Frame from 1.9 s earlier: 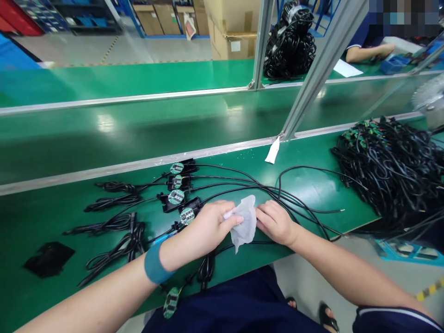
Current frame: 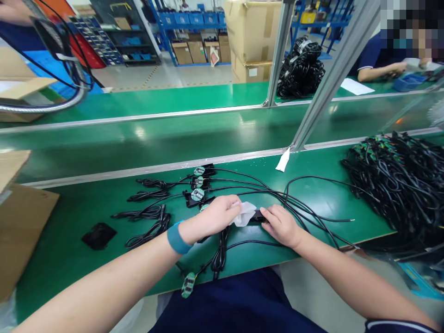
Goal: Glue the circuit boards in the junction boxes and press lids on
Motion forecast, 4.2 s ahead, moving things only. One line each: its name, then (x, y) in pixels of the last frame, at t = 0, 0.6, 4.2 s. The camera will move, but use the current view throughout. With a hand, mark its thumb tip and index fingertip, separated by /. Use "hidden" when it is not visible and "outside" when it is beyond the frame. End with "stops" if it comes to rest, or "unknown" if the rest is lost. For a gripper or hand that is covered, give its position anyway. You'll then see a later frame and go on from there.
black junction box with fitted board and cable: (256, 218) (253, 218) outside
left hand: (245, 207)/(243, 214) (246, 212)/(243, 213) (132, 105)/(138, 115)
right hand: (264, 220)/(260, 208) (263, 222)/(255, 212) (156, 13)/outside

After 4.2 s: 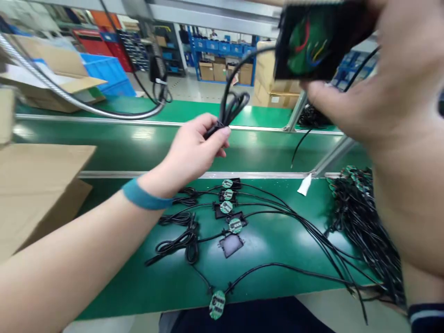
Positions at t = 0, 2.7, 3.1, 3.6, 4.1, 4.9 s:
black junction box with fitted board and cable: (316, 42) (148, 150) stops
round green circuit board with black cables: (217, 304) (232, 255) (231, 246) (236, 259) (235, 274) (237, 278)
black plastic junction box shell: (231, 244) (231, 244) (236, 252) (238, 259) (244, 272) (236, 271)
white glue tube: (305, 185) (305, 185) (305, 185) (305, 185) (304, 181) (287, 166)
left hand: (230, 134)/(227, 140) (233, 264)/(237, 244) (226, 250)/(235, 236) (236, 271)/(237, 246) (235, 281)/(240, 251) (215, 188)/(217, 187)
right hand: (299, 94)/(317, 28) (334, 219)/(347, 228) (242, 254)/(244, 241) (246, 248)/(250, 251) (298, 196)/(294, 193) (268, 165)/(268, 166)

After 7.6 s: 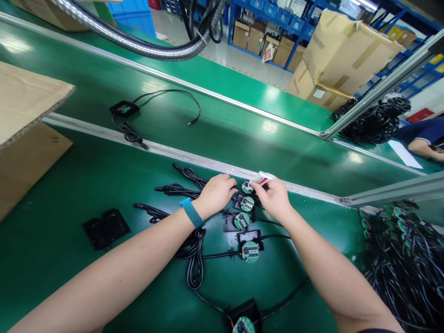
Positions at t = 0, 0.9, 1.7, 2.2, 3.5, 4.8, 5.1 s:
white glue tube: (262, 179) (262, 190) (246, 192) (246, 192) (248, 200) (264, 226) (267, 230)
left hand: (236, 189)/(235, 189) (230, 202)/(230, 201) (231, 199)/(228, 203) (231, 198)/(227, 203) (230, 198)/(227, 203) (224, 215)/(228, 212) (225, 215)/(227, 211)
right hand: (252, 182)/(254, 189) (254, 194)/(256, 197) (245, 196)/(249, 200) (244, 196)/(246, 200) (247, 202)/(249, 207) (255, 221)/(252, 225) (259, 225)/(257, 228)

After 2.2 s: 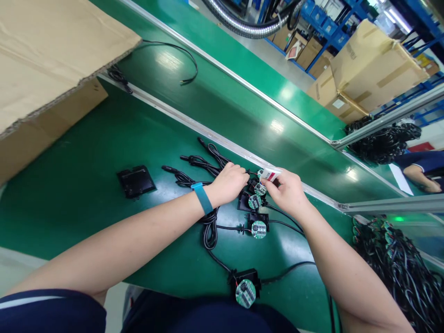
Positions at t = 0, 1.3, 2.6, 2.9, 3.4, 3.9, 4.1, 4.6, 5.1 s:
white glue tube: (271, 175) (271, 182) (281, 204) (283, 207) (273, 198) (275, 202) (277, 205) (283, 212) (287, 233)
left hand: (247, 181)/(242, 185) (246, 181)/(242, 185) (239, 194)/(242, 192) (239, 194)/(241, 192) (239, 194)/(242, 192) (240, 194)/(241, 192) (239, 194)/(241, 192) (240, 194)/(241, 191) (242, 234)/(240, 229)
right hand: (264, 180)/(266, 184) (266, 185)/(267, 191) (271, 202)/(268, 205) (274, 207)/(271, 209) (262, 197)/(259, 201) (266, 202)/(263, 204) (267, 205)/(264, 207) (273, 211)/(270, 212) (276, 232)/(273, 234)

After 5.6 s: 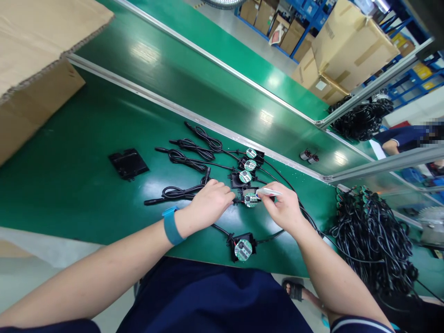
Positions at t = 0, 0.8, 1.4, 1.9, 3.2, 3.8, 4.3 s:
white glue tube: (269, 192) (270, 199) (266, 204) (305, 199) (270, 272) (277, 284) (252, 282)
left hand: (232, 198)/(229, 203) (233, 199)/(227, 205) (233, 199)/(227, 205) (234, 200)/(229, 204) (229, 242)/(236, 236) stops
right hand: (262, 193)/(258, 196) (263, 199)/(257, 202) (258, 203)/(251, 206) (280, 200)/(277, 203) (256, 248)/(251, 253) (264, 258)/(259, 262) (245, 253)/(237, 259)

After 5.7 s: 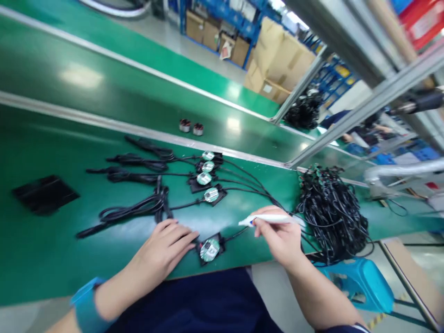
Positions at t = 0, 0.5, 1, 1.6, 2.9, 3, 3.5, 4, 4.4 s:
round green circuit board with black cables: (210, 250) (218, 245) (219, 239) (220, 235) (218, 241) (218, 241) stops
white glue tube: (274, 219) (284, 172) stops
left hand: (192, 242)/(202, 235) (195, 241)/(205, 233) (195, 239)/(208, 227) (206, 246)/(199, 248) (209, 244)/(205, 240) (209, 244)/(206, 240) stops
right hand: (262, 219)/(259, 217) (287, 173)/(280, 167) (232, 242)/(228, 234) (234, 245)/(232, 243) (232, 248)/(230, 253) (233, 245)/(232, 252) (230, 234)/(227, 241) (225, 236)/(227, 241) (222, 233)/(228, 240)

